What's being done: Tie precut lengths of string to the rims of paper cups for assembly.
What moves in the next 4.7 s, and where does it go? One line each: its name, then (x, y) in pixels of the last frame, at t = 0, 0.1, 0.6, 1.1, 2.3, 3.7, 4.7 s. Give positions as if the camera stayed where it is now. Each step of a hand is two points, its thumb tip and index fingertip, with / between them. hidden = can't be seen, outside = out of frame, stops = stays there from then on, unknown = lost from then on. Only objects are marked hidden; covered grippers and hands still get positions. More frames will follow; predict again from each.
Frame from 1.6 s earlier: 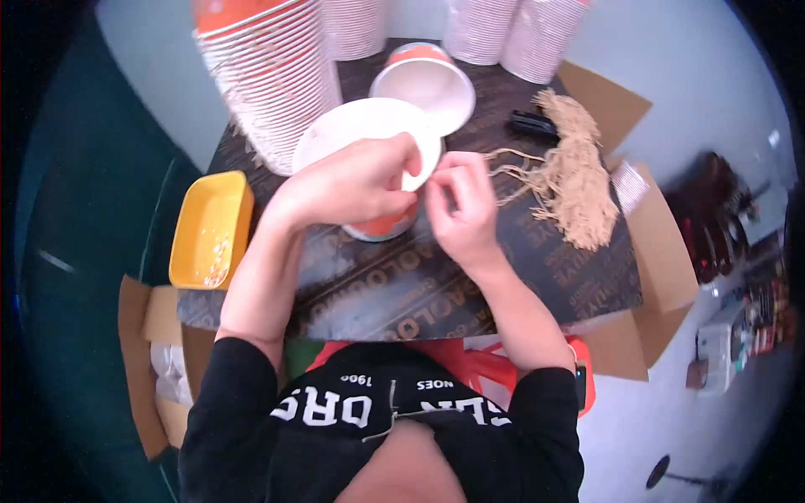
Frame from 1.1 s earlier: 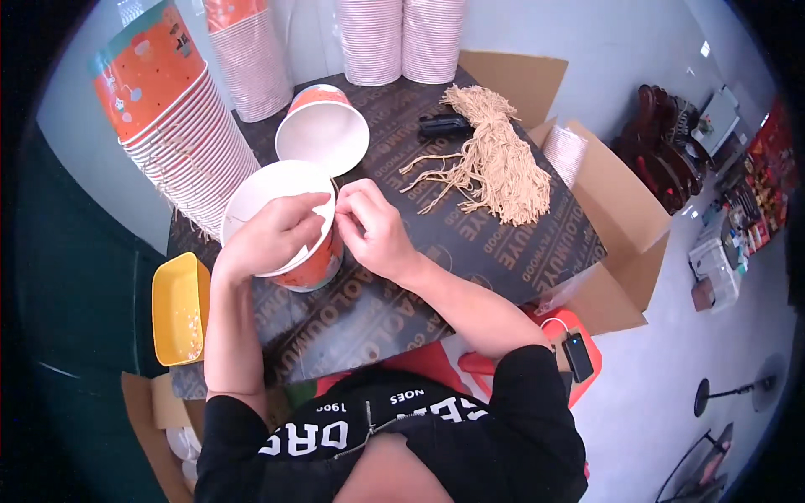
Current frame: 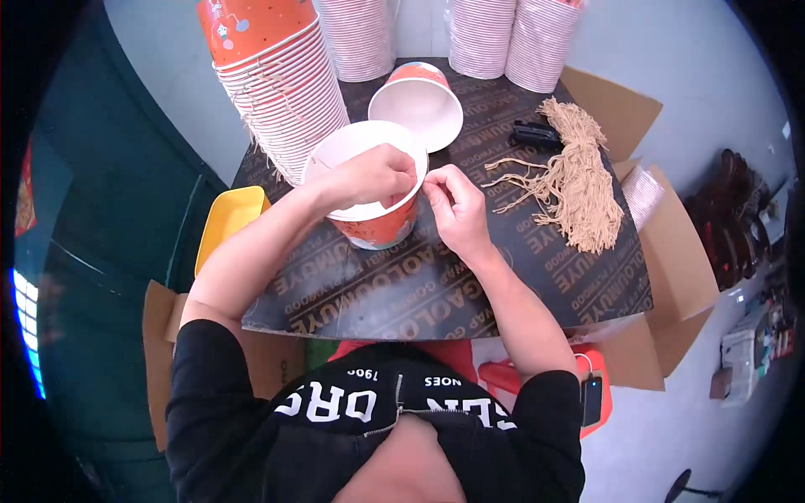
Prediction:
length of tan string: (421, 180) (425, 180) (423, 177) (420, 169) (418, 175) (413, 179) (425, 160)
left hand: (408, 187)/(409, 195) (410, 187)/(412, 194) (404, 213)/(400, 194) (417, 192)/(407, 182) (388, 171)/(390, 173) (402, 192)/(402, 184) (389, 177)/(407, 160)
right hand: (428, 184)/(430, 185) (430, 182)/(430, 185) (428, 182)/(426, 186) (424, 188)/(420, 192) (420, 197)/(424, 199) (421, 194)/(420, 189) (441, 176)/(443, 173)

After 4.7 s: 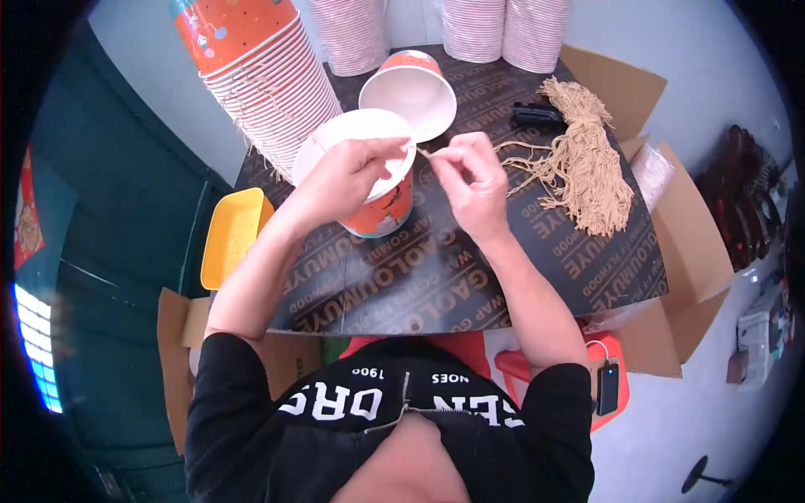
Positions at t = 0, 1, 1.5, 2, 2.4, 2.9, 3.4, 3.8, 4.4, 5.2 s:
length of tan string: (418, 148) (420, 151) (420, 151) (420, 151) (420, 151) (421, 151) (401, 174) (412, 167) (397, 155) (415, 168)
left hand: (382, 168)/(401, 150) (387, 174)/(398, 170) (388, 178)/(398, 173) (392, 182)/(406, 177) (393, 184)/(406, 179) (397, 182)/(402, 185) (378, 165)/(380, 174) (393, 163)/(394, 173) (402, 185)/(405, 185) (406, 183)/(407, 182)
right hand: (435, 163)/(437, 160) (421, 188)/(424, 184) stops

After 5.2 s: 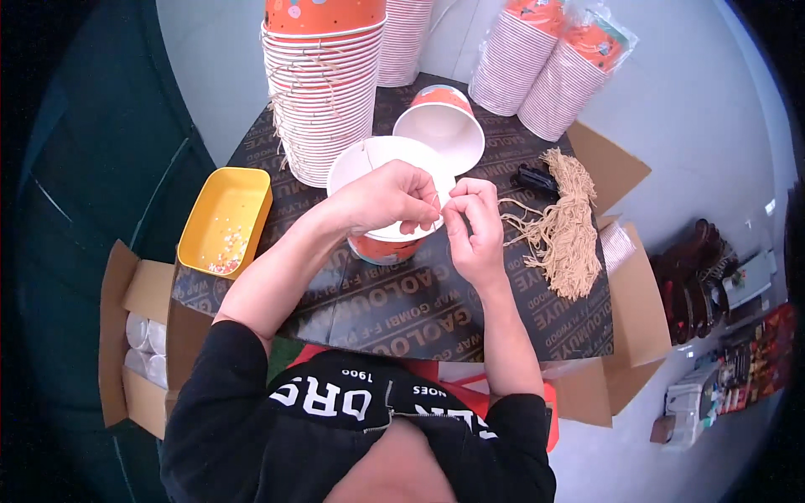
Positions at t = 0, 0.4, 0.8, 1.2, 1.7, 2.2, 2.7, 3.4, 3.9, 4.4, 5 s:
length of tan string: (443, 207) (436, 209) (441, 206) (439, 210) (440, 208) (428, 217) (426, 215) (422, 213) (421, 212) (430, 214) (434, 220)
left hand: (431, 219)/(432, 218) (430, 221)/(428, 215) (430, 217)/(426, 212) (431, 214)/(425, 208) (432, 213)/(425, 208) (420, 199)/(413, 201) (426, 194)/(419, 201) (421, 193)/(416, 199) (418, 192)/(413, 194) (428, 209)/(425, 208) (420, 222)/(417, 220)
right hand: (442, 214)/(450, 212) (437, 220)/(443, 218) (440, 216)/(440, 213) (439, 218)/(439, 214) (444, 218)/(448, 218) (445, 230)/(447, 229) (434, 229)/(440, 225) (426, 223)/(431, 216) (436, 220)/(438, 220) (432, 225)/(437, 220) (440, 219)/(446, 222)

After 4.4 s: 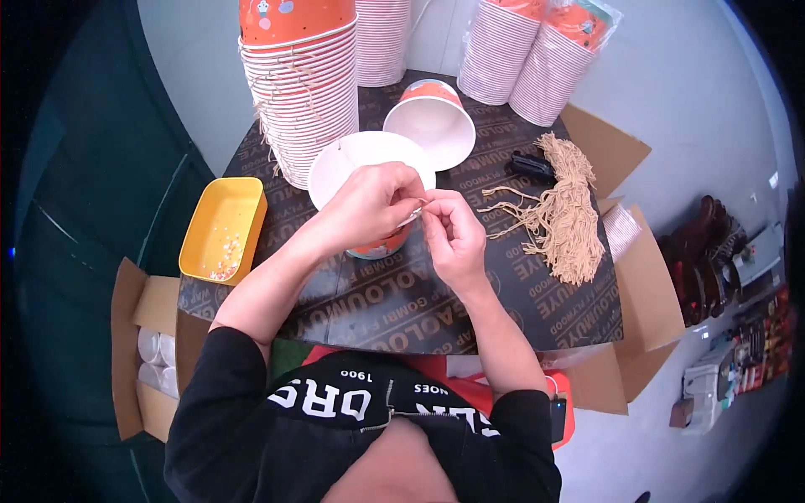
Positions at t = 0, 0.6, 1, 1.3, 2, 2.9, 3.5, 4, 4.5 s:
left hand: (415, 201)/(412, 201) (408, 215)/(405, 214) (409, 221)/(409, 217) (411, 216)/(412, 212) (416, 211)/(419, 205) (413, 207)/(416, 205) (417, 208)/(412, 207) stops
right hand: (422, 218)/(427, 212) (430, 211)/(435, 213) (428, 212)/(435, 208) (429, 211)/(431, 209) (429, 212)/(431, 213) (447, 204)/(444, 193) (451, 212)/(442, 205) (440, 206)/(444, 203) (431, 210)/(435, 222)

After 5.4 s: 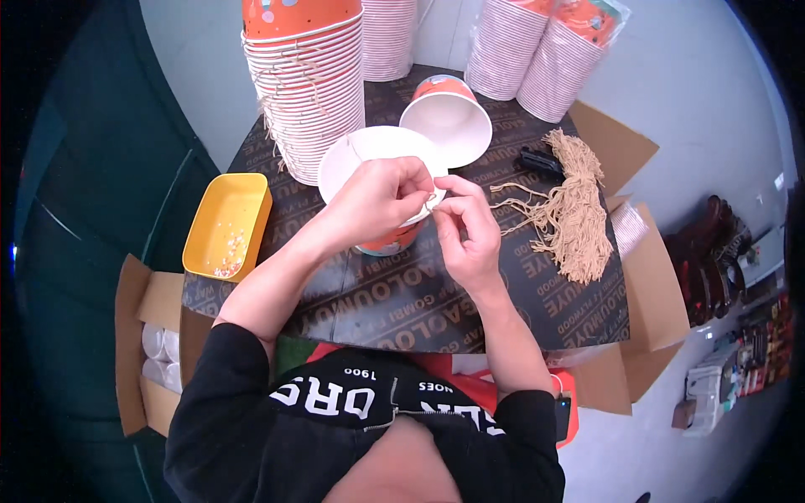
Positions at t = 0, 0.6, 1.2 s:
left hand: (424, 198)/(421, 196) (414, 206)/(409, 204) (421, 215)/(416, 213)

